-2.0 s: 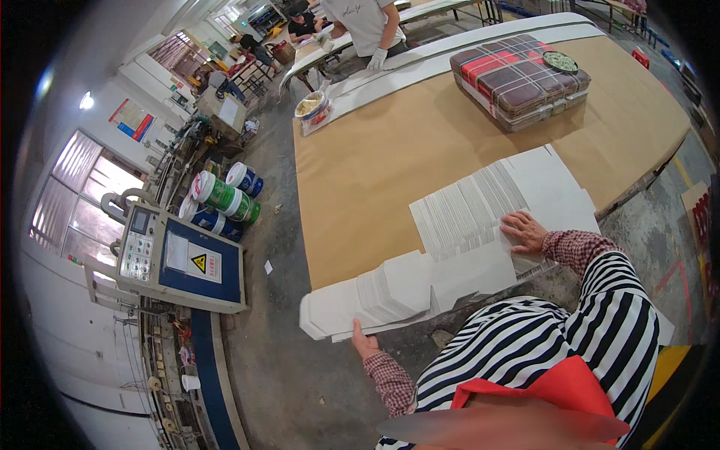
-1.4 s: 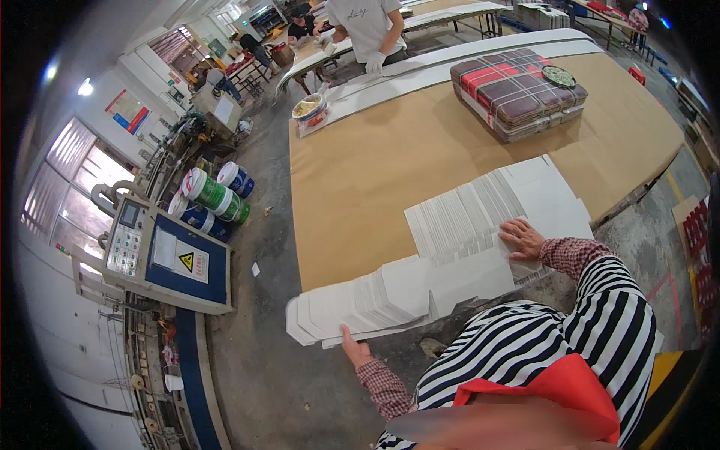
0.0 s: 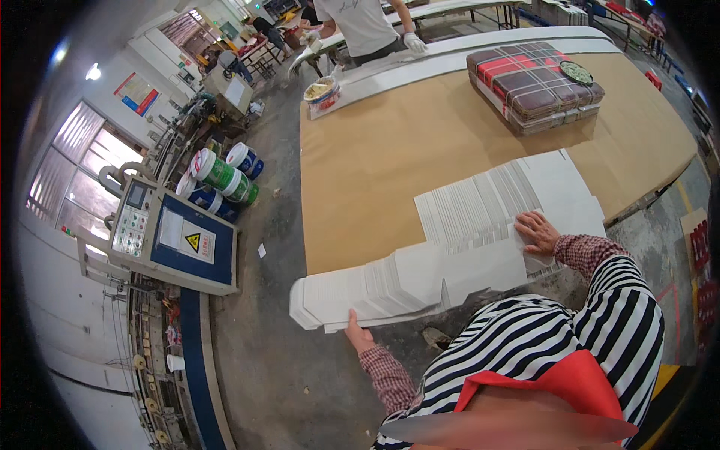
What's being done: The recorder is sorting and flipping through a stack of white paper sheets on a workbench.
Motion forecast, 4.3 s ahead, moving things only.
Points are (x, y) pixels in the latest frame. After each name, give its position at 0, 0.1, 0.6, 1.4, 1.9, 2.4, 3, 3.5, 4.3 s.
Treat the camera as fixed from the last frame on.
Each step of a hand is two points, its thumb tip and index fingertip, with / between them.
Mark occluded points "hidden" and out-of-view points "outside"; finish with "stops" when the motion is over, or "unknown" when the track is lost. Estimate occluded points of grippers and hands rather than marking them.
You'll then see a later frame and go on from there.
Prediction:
fanned stack of white die-cut paper sheets: (448, 254) (449, 252) (450, 255) (451, 254) (451, 254) (449, 256) (463, 261) (462, 249) (453, 245)
left hand: (351, 307)/(352, 305) (355, 305)/(352, 306) (349, 310)/(347, 307) (357, 306)/(352, 306) (359, 312)/(354, 310) (350, 310)/(349, 306) (358, 316)/(357, 314) (351, 310)/(353, 306) (366, 303)/(356, 301)

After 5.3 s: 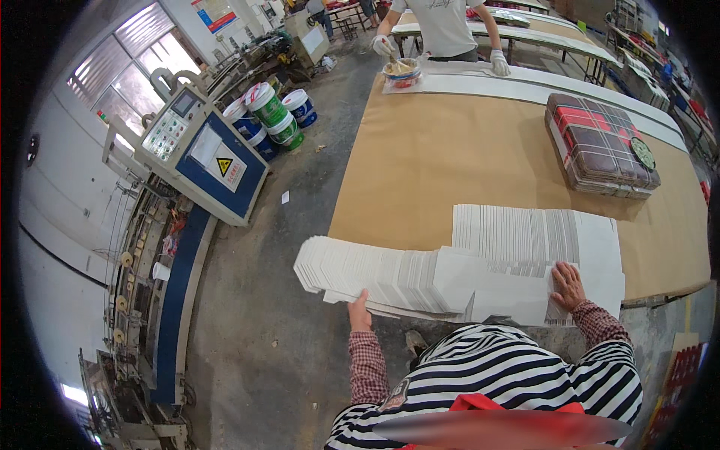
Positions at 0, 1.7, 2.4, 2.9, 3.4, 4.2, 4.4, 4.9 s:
fanned stack of white die-cut paper sheets: (470, 268) (478, 275) (476, 277) (478, 275) (483, 271) (469, 273) (452, 272) (404, 287)
left hand: (368, 287)/(363, 283) (354, 288)/(354, 284) (351, 289)/(350, 285) (357, 292)/(356, 285) (385, 298)/(377, 286) (343, 295)/(354, 287) (334, 305)/(355, 289) (322, 289)/(341, 282)
right hand: (552, 296)/(556, 268) (557, 297)/(560, 271) (559, 296)/(561, 270) (562, 295)/(563, 270) (562, 295)/(565, 271) (568, 287)/(567, 267) (536, 259)/(534, 247) (355, 238)/(359, 232)

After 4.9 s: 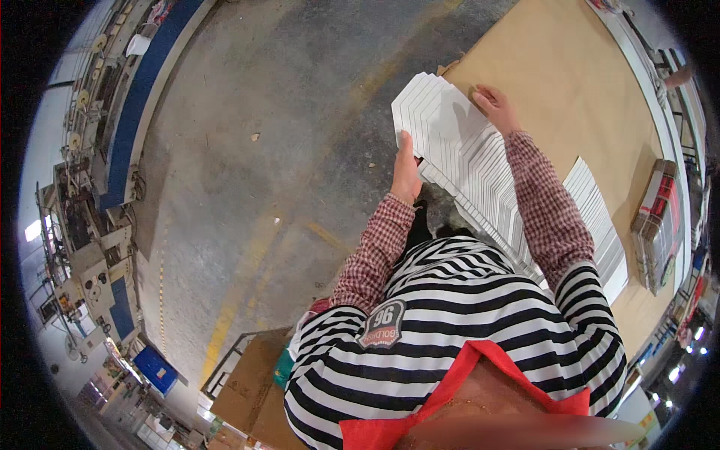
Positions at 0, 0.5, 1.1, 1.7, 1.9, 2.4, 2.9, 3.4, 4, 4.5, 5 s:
fanned stack of white die-cut paper sheets: (502, 197) (482, 187) (478, 197) (543, 204) (546, 207) (543, 213) (545, 215) (544, 212) (480, 200) stops
left hand: (403, 133)/(422, 131) (392, 123)/(411, 122) (400, 125)/(411, 122) (395, 124)/(404, 124) (397, 124)/(406, 125) (395, 125)/(402, 125) (396, 123)/(405, 122) (401, 124)/(411, 123) (392, 124)/(393, 134) (391, 123)/(400, 126) (392, 125)/(397, 131)
right hand: (476, 96)/(478, 89) (439, 89)/(442, 80) (434, 88)/(433, 76) (439, 92)/(445, 93) (444, 89)/(448, 91) (439, 94)/(444, 95) (443, 90)/(448, 91) (445, 97)/(450, 98) (449, 98)/(459, 96) (449, 93)/(458, 95) (447, 100)/(458, 102)

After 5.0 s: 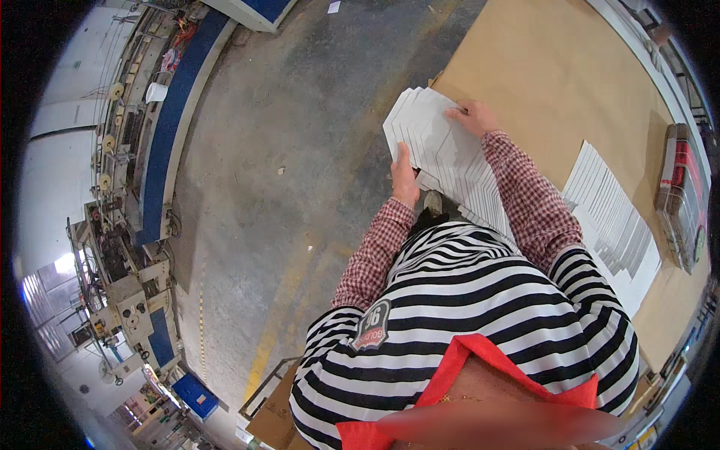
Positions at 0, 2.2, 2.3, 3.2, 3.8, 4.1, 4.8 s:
fanned stack of white die-cut paper sheets: (492, 202) (508, 210) (509, 211) (510, 212) (507, 209) (520, 208) (527, 203)
left hand: (401, 145)/(410, 150) (437, 175)/(420, 155) (439, 177)/(422, 156) (441, 169)/(419, 148) (442, 170)/(419, 150) (445, 173)/(421, 152) (432, 178)/(423, 153)
right hand: (448, 113)/(460, 114) (471, 128)/(477, 124) (470, 128)/(477, 125) (470, 126)/(481, 118) (485, 137)/(492, 140) (496, 119)/(503, 126) (517, 124)/(525, 134)

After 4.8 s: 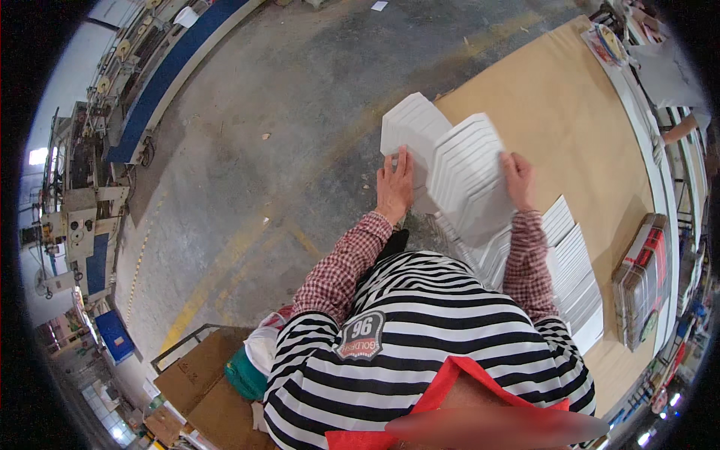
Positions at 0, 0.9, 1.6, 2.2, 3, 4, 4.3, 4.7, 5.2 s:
fanned stack of white die-cut paper sheets: (491, 231) (475, 234) (473, 228) (478, 231) (473, 234) (479, 228) (476, 231) (474, 229) (480, 226)
left hand: (407, 181)/(407, 155) (408, 177)/(409, 154) (405, 174)/(408, 150) (405, 173)/(409, 149) (404, 175)/(407, 150) (417, 184)/(412, 158) (415, 183)/(411, 158) (418, 181)/(413, 157) (424, 184)/(417, 156)
right hand: (504, 155)/(508, 167) (473, 153)/(479, 160) (467, 154)/(473, 158) (466, 150)/(475, 155) (461, 151)/(468, 159) (465, 156)/(475, 161) (464, 154)/(472, 163) (462, 157)/(470, 162) (472, 159)/(483, 158)

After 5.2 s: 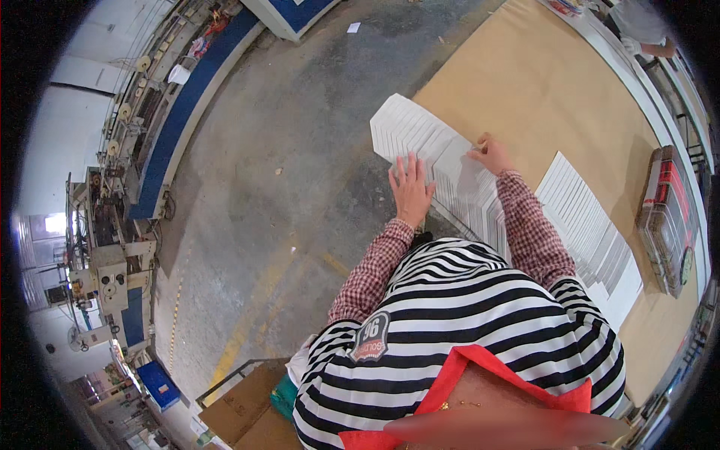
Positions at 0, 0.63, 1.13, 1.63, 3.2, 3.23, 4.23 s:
fanned stack of white die-cut paper sheets: (493, 211) (494, 216) (492, 216) (490, 216) (493, 223) (488, 224) (536, 249)
right hand: (470, 151)/(481, 148) (469, 154)/(480, 158) (467, 153)/(478, 154) (464, 152)/(475, 157) (476, 155)/(479, 157) (474, 154)/(477, 158) (589, 316)/(591, 317)

